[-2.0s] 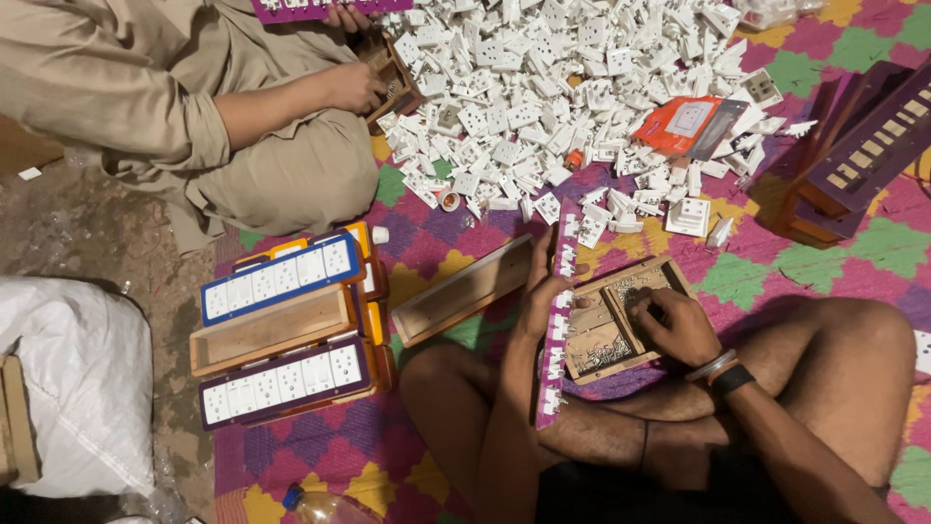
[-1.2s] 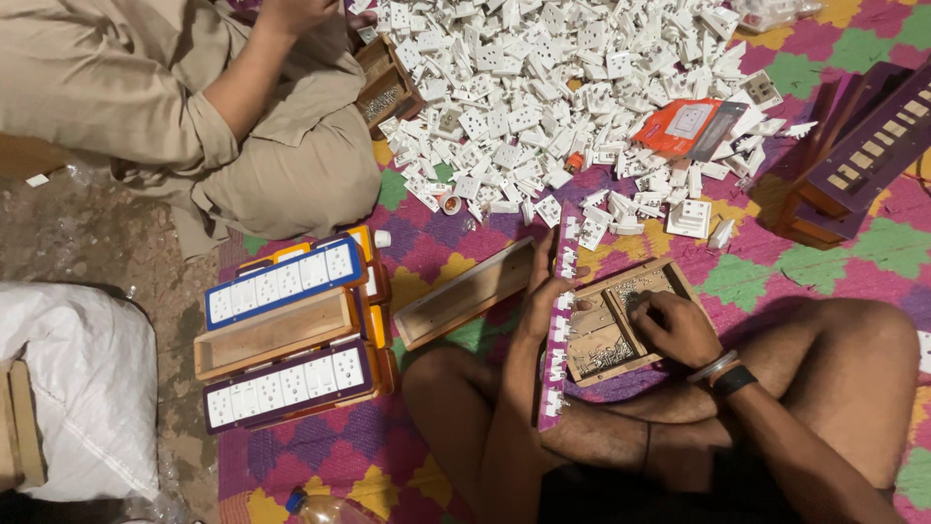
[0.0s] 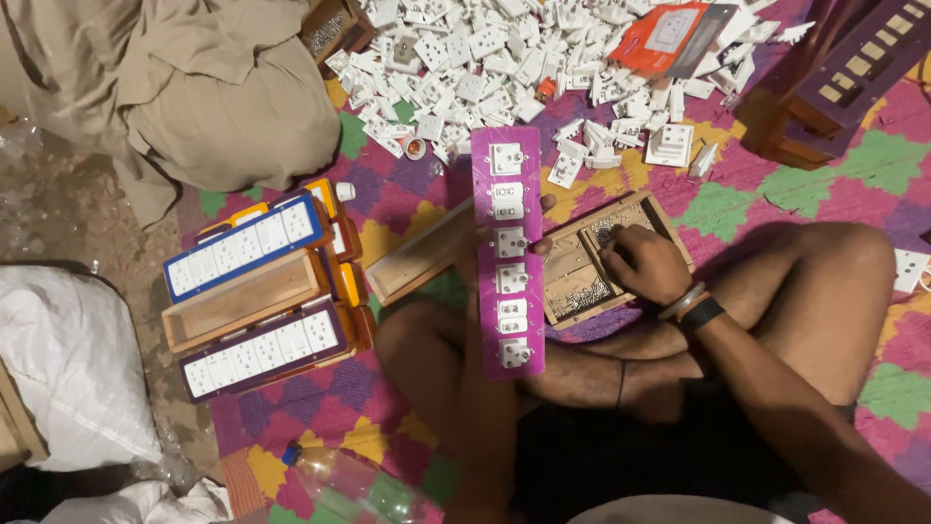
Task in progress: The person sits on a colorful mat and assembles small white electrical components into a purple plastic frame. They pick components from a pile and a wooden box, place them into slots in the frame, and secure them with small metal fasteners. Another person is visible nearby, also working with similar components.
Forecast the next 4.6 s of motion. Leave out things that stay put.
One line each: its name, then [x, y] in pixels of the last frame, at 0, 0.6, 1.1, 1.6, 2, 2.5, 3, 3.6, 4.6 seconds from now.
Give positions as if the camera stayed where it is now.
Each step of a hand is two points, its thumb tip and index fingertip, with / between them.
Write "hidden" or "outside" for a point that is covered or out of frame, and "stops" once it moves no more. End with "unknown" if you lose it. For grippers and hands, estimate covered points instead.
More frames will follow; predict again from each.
magenta faceplate with white sockets: [509, 253] [504, 196] [376, 204] [244, 268] [406, 225] [408, 250] [414, 244] [414, 243] [422, 246]
left hand: [477, 224]/[519, 185] [529, 197]/[514, 118] [407, 192]/[412, 139] [313, 269]/[282, 208] [456, 230]/[439, 170] [447, 257]/[431, 197] [451, 256]/[437, 193] [431, 273]/[432, 201] [450, 269]/[440, 205]
right hand: [606, 254]/[615, 248] [578, 248]/[573, 246] [578, 240]/[581, 236] [563, 252]/[577, 242] [565, 258]/[574, 246] [561, 262]/[561, 246] [558, 259]/[567, 248] [558, 257]/[565, 245] [567, 256]/[583, 249]

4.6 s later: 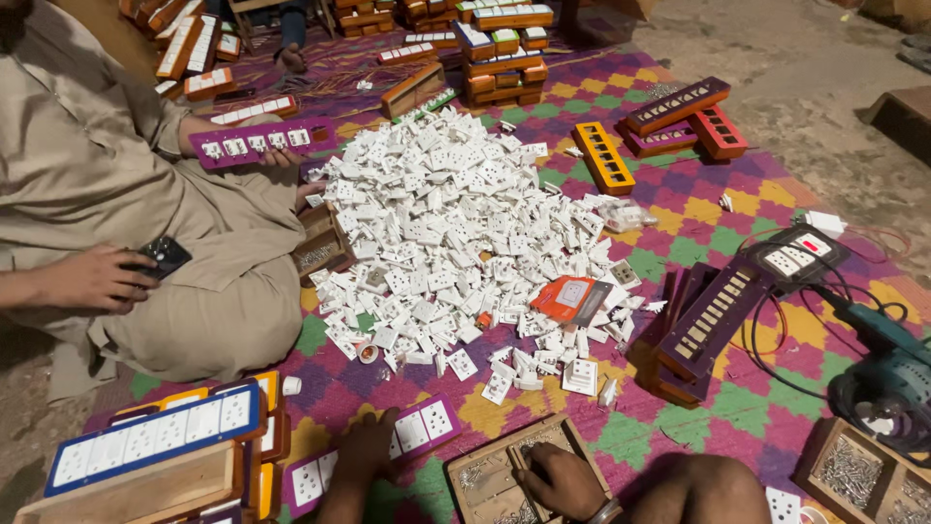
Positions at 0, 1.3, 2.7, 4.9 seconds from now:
left hand: [396, 485]/[396, 411] [390, 484]/[386, 419] [391, 488]/[387, 417] [347, 276]/[331, 261]

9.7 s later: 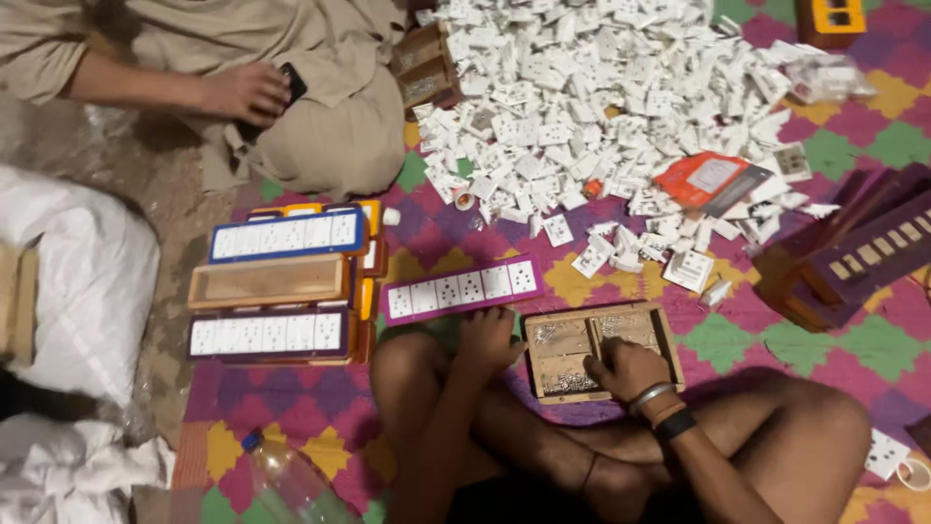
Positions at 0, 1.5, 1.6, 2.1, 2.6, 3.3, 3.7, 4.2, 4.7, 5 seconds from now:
magenta faceplate with white sockets: [461, 290] [319, 256] [277, 278] [175, 300] [209, 293] [219, 285] stops
long wooden box with orange sides: hidden [345, 260] [304, 282] [208, 286] [235, 293] [244, 287] stops
dark purple slotted frame: [884, 247] [884, 247] [884, 247] [884, 247] [884, 247] [919, 232] outside [530, 234] [484, 263] [498, 268]
long wooden box with orange sides: [858, 279] hidden hidden hidden hidden [903, 245] [919, 242] [533, 245] [515, 260] [516, 279]
left hand: [522, 345]/[509, 310] [356, 275]/[298, 232] [319, 281]/[255, 246] [235, 286]/[152, 275] [263, 266]/[224, 245] [424, 304]/[403, 275] [429, 302]/[412, 277] [555, 257]/[523, 233] [488, 294]/[502, 252] [494, 305]/[488, 245]
right hand: [587, 359]/[608, 362] [571, 347]/[603, 355] [572, 346]/[603, 354] [573, 348]/[604, 355] [571, 349]/[603, 362] [779, 265]/[871, 261] [876, 310]/[902, 286] [518, 350]/[542, 294] [537, 339]/[551, 291] [549, 333]/[555, 295]

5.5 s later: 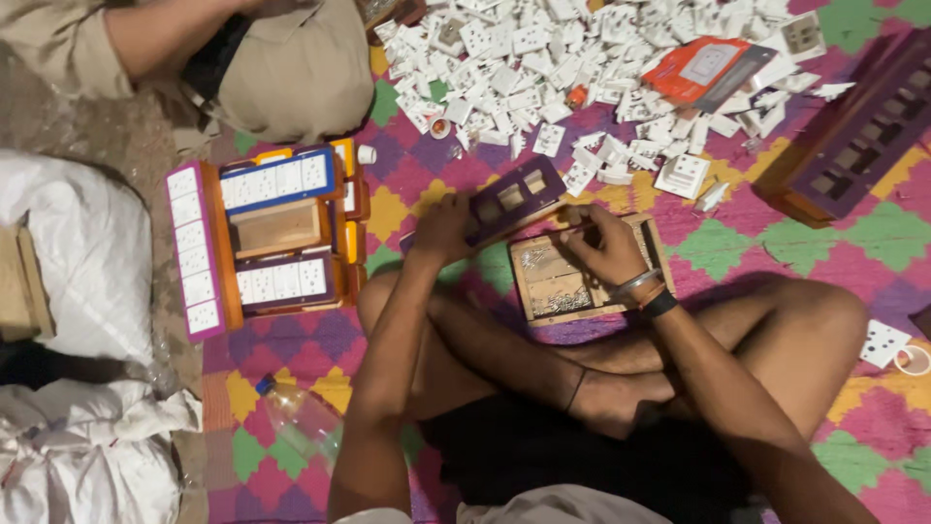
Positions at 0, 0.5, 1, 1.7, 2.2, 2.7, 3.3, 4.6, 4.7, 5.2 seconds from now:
dark purple slotted frame: [487, 211] [535, 210] [579, 177] [430, 90] [428, 99] [533, 115] [504, 97] [475, 126] [476, 125] [491, 140]
long wooden box with orange sides: [502, 230] [474, 222] stops
white square socket: hidden hidden hidden hidden hidden [471, 184] [444, 180] [434, 178] [434, 179] [454, 182]
narrow white switch: hidden hidden hidden hidden hidden hidden hidden [596, 165] [595, 164] [517, 165]
left hand: [478, 251]/[468, 196] [518, 254]/[518, 186] [457, 171]/[502, 162] [339, 182]/[364, 136] [355, 176]/[376, 134] [429, 176]/[482, 168] [426, 177]/[432, 148] [391, 174]/[417, 135] [392, 175]/[416, 137] [409, 175]/[440, 139]
right hand: [566, 238]/[570, 216] [630, 188]/[619, 184] [685, 171]/[670, 166] [513, 87]/[529, 70] [538, 114]/[548, 119] [488, 192]/[488, 184] [503, 212]/[501, 199] [594, 171]/[601, 160] [594, 169]/[606, 159] [527, 179]/[527, 170]

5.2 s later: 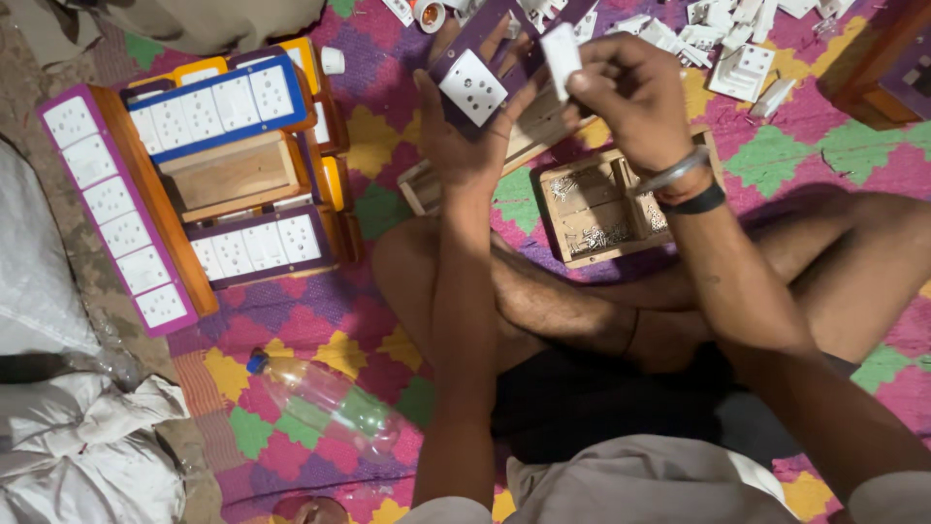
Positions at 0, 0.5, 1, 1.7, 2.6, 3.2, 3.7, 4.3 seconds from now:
dark purple slotted frame: [524, 22] [543, 22] [503, 67] [512, 74] [618, 62] [629, 34] [599, 37] [565, 70]
white square socket: [473, 87] [487, 89] [465, 93] [470, 99] [536, 108] [545, 109] [514, 110] [510, 115]
narrow white switch: [561, 60] [518, 60] hidden hidden hidden hidden hidden hidden
left hand: [412, 80]/[448, 23] [427, 79]/[478, 39] [400, 94]/[447, 47] [408, 98]/[456, 47] [473, 87]/[572, 64] [505, 93]/[544, 56] [454, 91]/[502, 45] [451, 100]/[494, 59]
right hand: [577, 78]/[575, 65] [531, 74]/[534, 63] [661, 102]/[663, 103] [599, 238]/[614, 235] [572, 144]/[564, 132] [562, 133]/[579, 125] [614, 243]/[608, 212] [603, 240]/[602, 232]

